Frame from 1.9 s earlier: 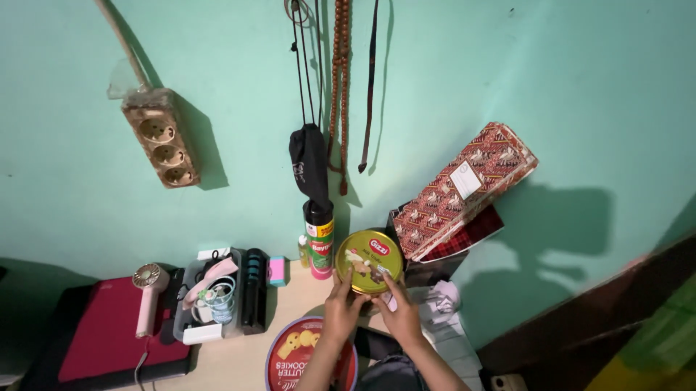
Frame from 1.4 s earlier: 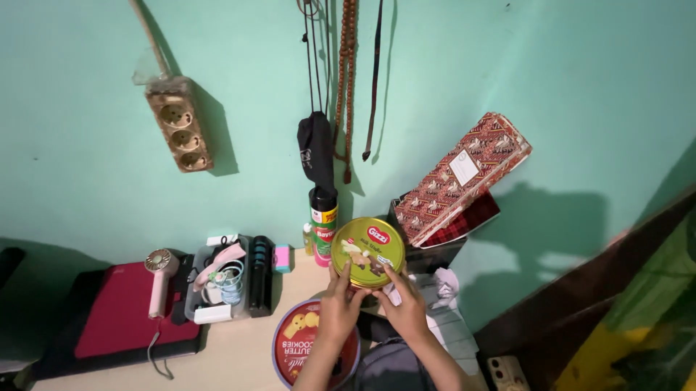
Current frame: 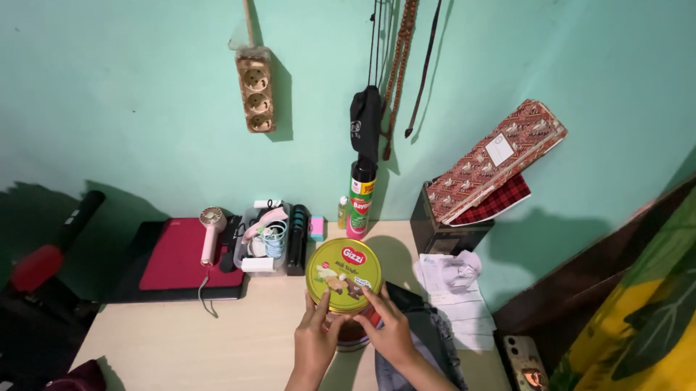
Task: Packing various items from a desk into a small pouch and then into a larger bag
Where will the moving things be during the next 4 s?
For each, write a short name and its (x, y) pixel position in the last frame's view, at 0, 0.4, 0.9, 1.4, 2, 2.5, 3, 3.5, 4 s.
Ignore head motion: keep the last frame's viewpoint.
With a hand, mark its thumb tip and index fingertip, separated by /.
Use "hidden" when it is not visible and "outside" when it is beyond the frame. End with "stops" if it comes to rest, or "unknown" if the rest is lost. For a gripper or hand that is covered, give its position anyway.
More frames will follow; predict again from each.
green and gold Gizzi wafer tin: (344, 278) (342, 282) (343, 284) (347, 273) (358, 256) (365, 254) (362, 258) stops
red and blue butter cookie tin: (349, 329) (349, 329) (340, 328) (344, 319) (353, 305) (361, 299) stops
grey fabric pouch: (419, 345) (419, 345) (419, 345) (419, 345) (419, 345) (419, 345) (413, 364) (414, 366) (412, 377)
left hand: (347, 320)/(327, 291) (345, 324)/(327, 296) (314, 304)/(301, 305) (322, 293)/(316, 289) (335, 272)/(339, 277) (358, 290)/(343, 283) (393, 318)/(400, 305) (404, 323)/(405, 299) (401, 336)/(403, 312)
right hand: (357, 317)/(365, 289) (353, 322)/(365, 290) (342, 323)/(363, 285) (347, 306)/(363, 274) (360, 285)/(375, 256) (377, 284)/(401, 254) (409, 290)/(408, 275) (406, 301)/(405, 285) (408, 317)/(406, 301)

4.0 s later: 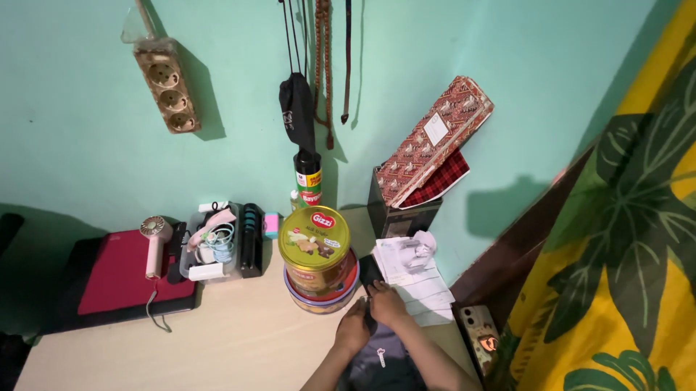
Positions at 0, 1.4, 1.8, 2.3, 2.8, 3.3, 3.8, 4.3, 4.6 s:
green and gold Gizzi wafer tin: (315, 249) (315, 249) (315, 249) (315, 249) (315, 249) (315, 249) (320, 247) (324, 244) (332, 238)
grey fabric pouch: (381, 356) (366, 388) (376, 356) stops
left hand: (363, 320)/(365, 296) (342, 345)/(344, 328) (309, 328)/(308, 309) (322, 342)/(328, 324) (327, 342)/(330, 323) (294, 301)/(287, 295) (302, 299)/(291, 283) (311, 288)/(291, 269) (326, 287)/(298, 262)
right hand: (370, 299)/(368, 284) (367, 333)/(369, 321) (358, 330)/(354, 316) (347, 343)/(348, 341) (350, 338)/(341, 333) (331, 311)/(333, 297) (310, 286)/(308, 262) (315, 276)/(310, 257) (322, 266)/(319, 249)

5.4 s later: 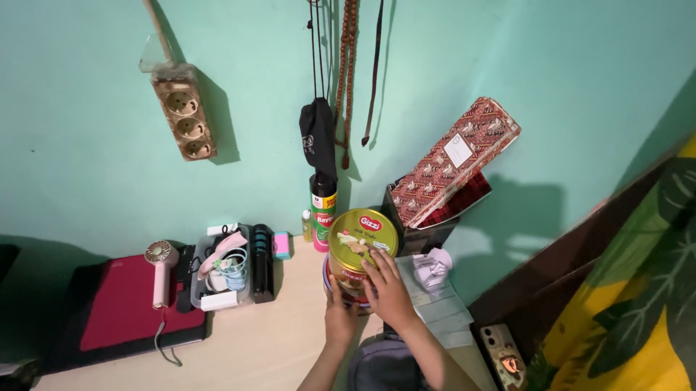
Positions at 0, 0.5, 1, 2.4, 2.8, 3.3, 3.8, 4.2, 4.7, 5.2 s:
green and gold Gizzi wafer tin: (362, 248) (363, 239) (365, 231) (360, 216) (361, 214) (360, 217) stops
red and blue butter cookie tin: (352, 293) (355, 285) (355, 277) (354, 262) (353, 262) (353, 263) (360, 264) stops
grey fabric pouch: (384, 366) (384, 366) (384, 366) (384, 366) (384, 366) (384, 366) (384, 366) (384, 366) (409, 387) outside
left hand: (356, 306)/(329, 275) (356, 295)/(333, 268) (358, 286)/(334, 260) (357, 269)/(335, 248) (357, 268)/(338, 249) (352, 275)/(336, 252) (354, 303)/(346, 282) (371, 326)/(370, 305) (389, 346)/(386, 339) (381, 349)/(374, 348)
right hand: (364, 280)/(362, 260) (366, 268)/(364, 249) (368, 257)/(365, 239) (366, 236)/(363, 218) (366, 235)/(363, 217) (367, 239)/(364, 220) (380, 255)/(378, 235) (401, 288)/(394, 274) (399, 318)/(397, 310) (382, 330)/(399, 315)

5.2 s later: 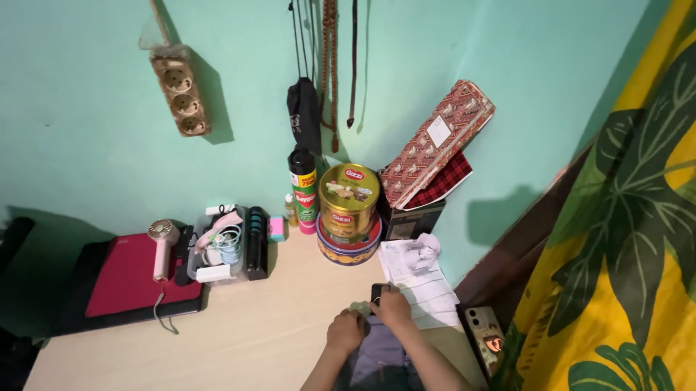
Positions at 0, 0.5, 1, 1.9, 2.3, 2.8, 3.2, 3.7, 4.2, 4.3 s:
small black key wallet: (378, 294) (372, 293) (376, 287) (380, 272) (376, 274) (362, 278) (354, 284) stops
left hand: (363, 318)/(358, 319) (360, 327)/(360, 321) (351, 316)/(354, 309) (354, 292)/(347, 276) (346, 285)/(344, 279) (337, 277)/(333, 271) (337, 280)/(326, 266) (341, 283)/(330, 266) (346, 288)/(336, 267) (345, 288)/(337, 267)
right hand: (367, 303)/(385, 290) (363, 306)/(383, 276) (370, 287)/(385, 260) (378, 282)/(395, 256) (372, 285)/(394, 270) (369, 287)/(379, 283) (365, 286)/(371, 283) (360, 290)/(362, 275) stops

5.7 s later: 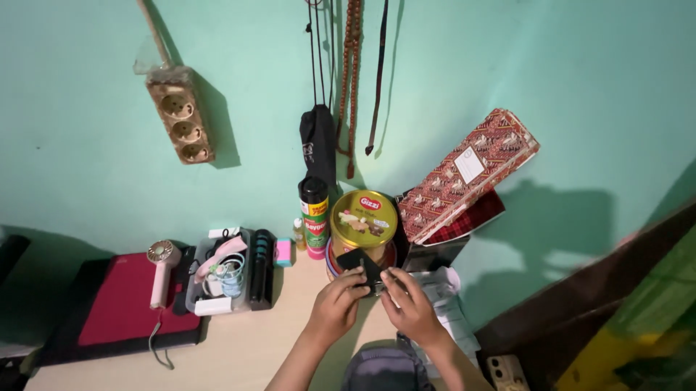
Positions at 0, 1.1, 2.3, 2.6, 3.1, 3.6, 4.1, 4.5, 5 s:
small black key wallet: (360, 267) (362, 217) (361, 212) stops
grey fabric pouch: (381, 370) (381, 370) (381, 370) (381, 370) (381, 370) (381, 370) (381, 370) (381, 370) outside
left hand: (357, 294)/(367, 289) (354, 240)/(361, 226) (342, 248)/(349, 231) (339, 267)/(353, 241) (359, 259)/(359, 236) (355, 267)/(356, 245) (351, 312)/(353, 291) (351, 348)/(348, 324) (356, 389)/(349, 359)
right hand: (381, 292)/(382, 276) (376, 239)/(373, 224) (375, 244)/(378, 225) (375, 250)/(377, 232) (369, 249)/(369, 231) (376, 258)/(374, 241) (378, 301)/(376, 282) (380, 338)/(375, 320) (390, 366)/(386, 345)

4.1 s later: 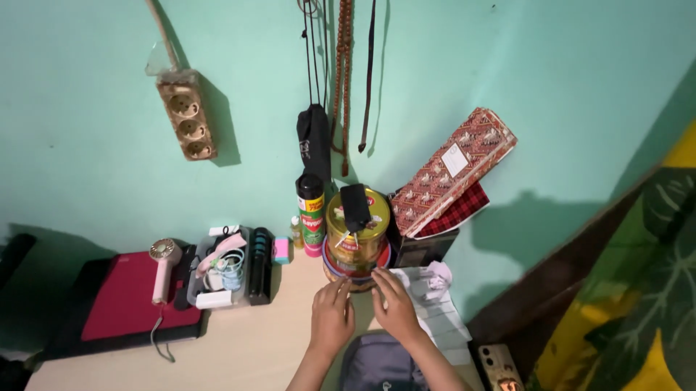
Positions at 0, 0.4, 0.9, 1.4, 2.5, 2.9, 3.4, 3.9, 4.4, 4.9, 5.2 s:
grey fabric pouch: (380, 365) (380, 365) (383, 377) (379, 375) (352, 353) (322, 356) (291, 370) (266, 373) (258, 381) (263, 377) (274, 367)
left hand: (348, 301)/(350, 281) (348, 337)/(345, 315) (354, 379)/(347, 351) outside/(334, 368) (297, 388)/(286, 362) outside/(243, 378) outside outside outside outside outside
right hand: (373, 290)/(371, 273) (375, 326)/(371, 310) (387, 357)/(383, 336) (395, 372)/(396, 347) (368, 363)/(387, 335) (339, 367)/(349, 342) outside/(291, 361) outside/(240, 387) outside outside/(226, 388) outside/(243, 373)

